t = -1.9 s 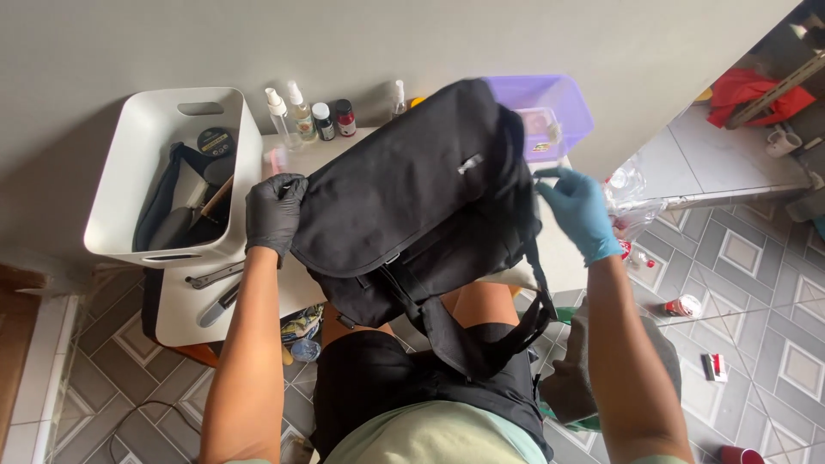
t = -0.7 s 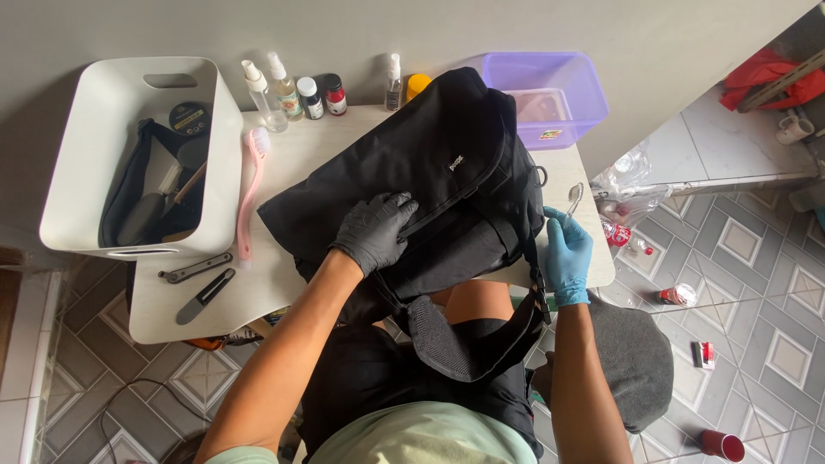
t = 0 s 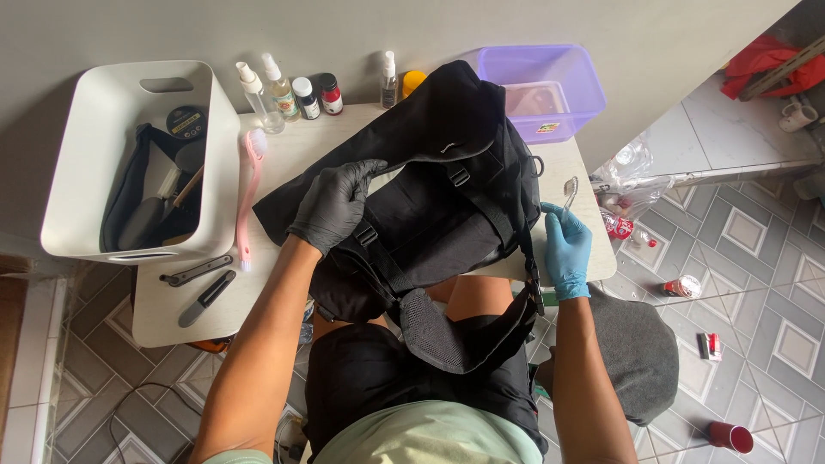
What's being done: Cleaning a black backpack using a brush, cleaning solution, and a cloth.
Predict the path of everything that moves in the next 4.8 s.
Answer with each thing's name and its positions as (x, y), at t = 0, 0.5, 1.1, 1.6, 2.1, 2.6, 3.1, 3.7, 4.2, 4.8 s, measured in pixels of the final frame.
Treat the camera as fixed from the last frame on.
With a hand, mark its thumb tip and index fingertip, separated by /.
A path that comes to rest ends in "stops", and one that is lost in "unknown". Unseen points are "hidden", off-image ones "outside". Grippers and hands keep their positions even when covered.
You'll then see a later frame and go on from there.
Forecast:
black backpack: (415, 196) (415, 194) (417, 192) (413, 194) (400, 206) (394, 230) (387, 229) (385, 225) (396, 223) (396, 224)
clear-handled toothbrush: (567, 204) (565, 203) (566, 201) (565, 201) (560, 236) (545, 187) (469, 232) (462, 144) (526, 196) (446, 196)
left hand: (368, 176)/(387, 164) (389, 196)/(403, 186) (407, 327)/(426, 300) (354, 232)/(361, 233) (282, 262)/(284, 256) (253, 257)/(264, 259) (241, 258)/(251, 265) (365, 312)/(337, 272) (327, 260)/(309, 253) (372, 276)/(372, 310)
right hand: (548, 215)/(539, 206) (547, 215)/(539, 206) (545, 214)/(537, 207) (545, 214)/(537, 206) (518, 258)/(534, 233) (516, 216)/(532, 201) (450, 257)/(461, 263) (456, 180)/(447, 160) (510, 224)/(510, 202) (437, 224)/(442, 215)

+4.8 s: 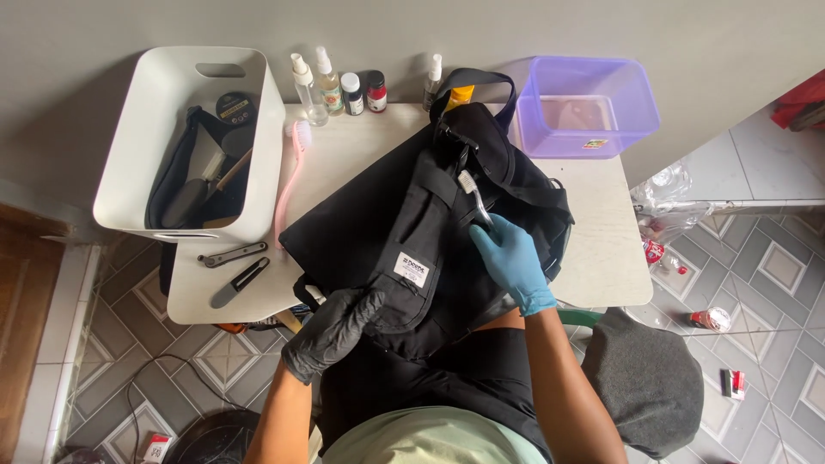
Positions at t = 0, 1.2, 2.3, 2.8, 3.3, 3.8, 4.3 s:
black backpack: (432, 229) (437, 227) (441, 222) (446, 220) (446, 217) (437, 222) (437, 222)
clear-handled toothbrush: (480, 204) (431, 204) (488, 188) (494, 206) stops
black thread snips: (240, 282) (240, 282) (240, 282) (223, 287) (236, 288) (392, 284) (468, 338)
left hand: (402, 279)/(398, 313) (369, 305)/(365, 327) (390, 285)/(379, 233) (360, 268)/(341, 224) (329, 259)/(327, 235) (329, 261)/(347, 252) (285, 306)/(330, 314)
right hand: (470, 232)/(475, 223) (424, 233)/(442, 232) (464, 235)/(488, 192) (246, 297)/(222, 289) (249, 292)/(237, 286) (375, 316)/(380, 305) (446, 368)/(462, 321)

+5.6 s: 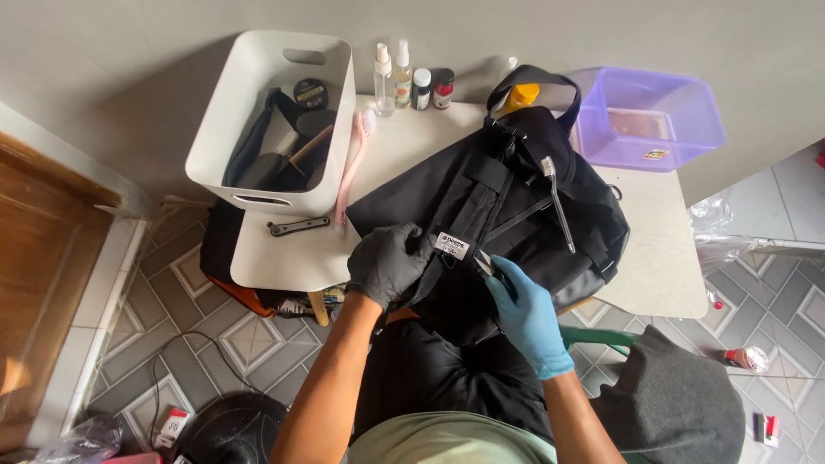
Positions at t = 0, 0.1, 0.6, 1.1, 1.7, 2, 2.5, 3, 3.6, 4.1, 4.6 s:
black thread snips: (492, 271) (482, 260) (470, 253) (470, 251) (498, 235) (517, 237) (526, 233) (504, 229) (502, 235) (503, 241) (494, 257)
left hand: (433, 237)/(419, 238) (444, 247)/(423, 252) (442, 240)/(429, 241) (442, 238)/(430, 245) (452, 238)/(452, 241) (435, 219)/(444, 227) (436, 241)/(440, 228) (440, 234)/(444, 229) (452, 229)/(458, 228) (443, 234)/(450, 228) (447, 238)/(450, 243)
right hand: (488, 278)/(490, 258) (477, 268)/(482, 247) (469, 263)/(471, 241) (467, 256)/(465, 235) (499, 242)/(493, 232) (522, 240)/(510, 228) (528, 239)/(514, 231) (466, 233)/(484, 211) (473, 235)/(475, 223) (512, 251)/(506, 238) (503, 268)/(505, 271)

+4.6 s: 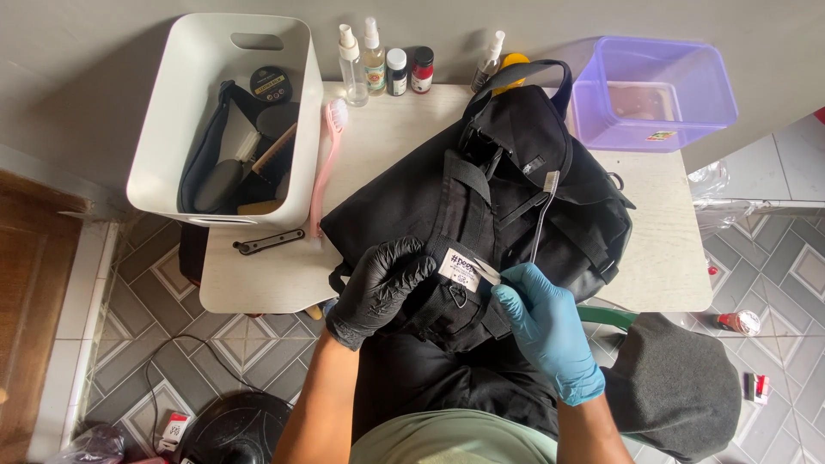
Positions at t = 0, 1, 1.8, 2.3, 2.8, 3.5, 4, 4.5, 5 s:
black thread snips: (487, 272) (494, 267) (488, 272) (510, 270) (501, 269) (493, 263) (491, 265) (492, 256) (490, 226)
left hand: (433, 262)/(437, 265) (434, 264)/(435, 266) (435, 263)/(438, 257) (405, 263)/(408, 268) (377, 259)/(372, 238) (445, 232)/(454, 213) (455, 226)/(456, 199) (438, 224)/(436, 240) (428, 230)/(432, 218)
right hand: (498, 287)/(500, 287) (502, 277)/(498, 292) (496, 280)/(495, 297) (520, 281)/(519, 294) (506, 281)/(508, 284) (495, 274)/(501, 275) (493, 275)/(500, 275) (489, 267)/(497, 256) (467, 231)/(472, 218)

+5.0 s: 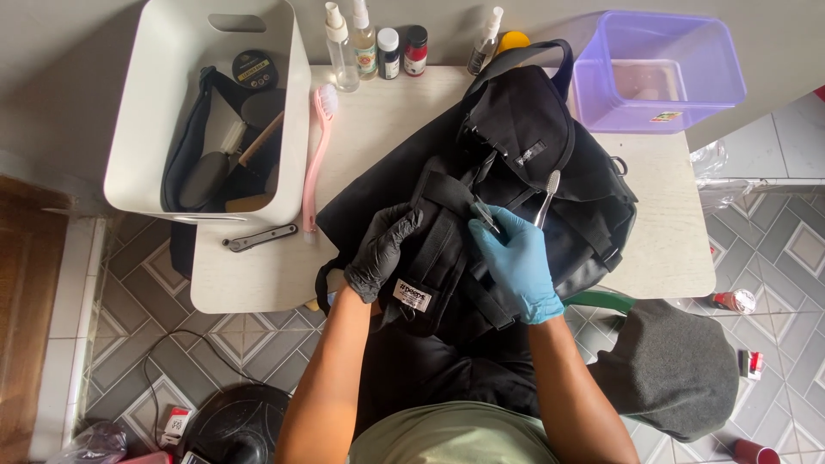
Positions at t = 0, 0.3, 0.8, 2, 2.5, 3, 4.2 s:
black thread snips: (489, 218) (512, 213) (476, 216) (500, 218) (504, 217) (503, 245) (522, 234)
left hand: (424, 222)/(428, 210) (423, 224)/(430, 211) (408, 222)/(423, 210) (460, 223)/(475, 208) (481, 222)/(482, 215) (471, 213)/(475, 209) (430, 237)/(435, 234)
right hand: (465, 223)/(470, 210) (497, 214)/(492, 211) (465, 229)/(472, 224) (483, 221)/(480, 226) (488, 223)/(484, 224) (500, 259)/(505, 240) (518, 251)/(525, 235)

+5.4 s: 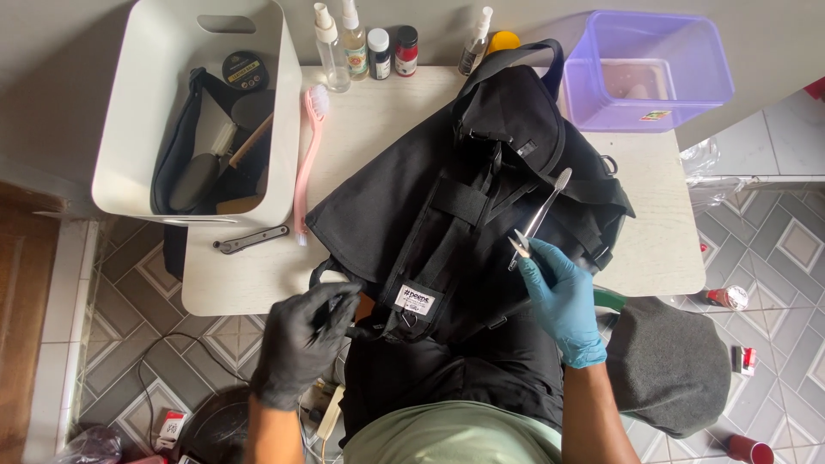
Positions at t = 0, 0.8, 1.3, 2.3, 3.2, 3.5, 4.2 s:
black thread snips: (525, 249) (493, 266) (504, 258) (518, 259) (449, 321) stops
left hand: (356, 307)/(358, 290) (429, 224)/(417, 227) (425, 234)/(417, 231) (401, 267)/(399, 237) (418, 300)/(403, 283) (423, 300)/(409, 283) (441, 312)/(425, 292)
right hand: (520, 261)/(525, 241) (488, 279)/(488, 254) (486, 272)/(497, 249) (505, 267)/(512, 252) (454, 331)/(447, 302) (452, 330)/(447, 307) (447, 331)/(442, 305)

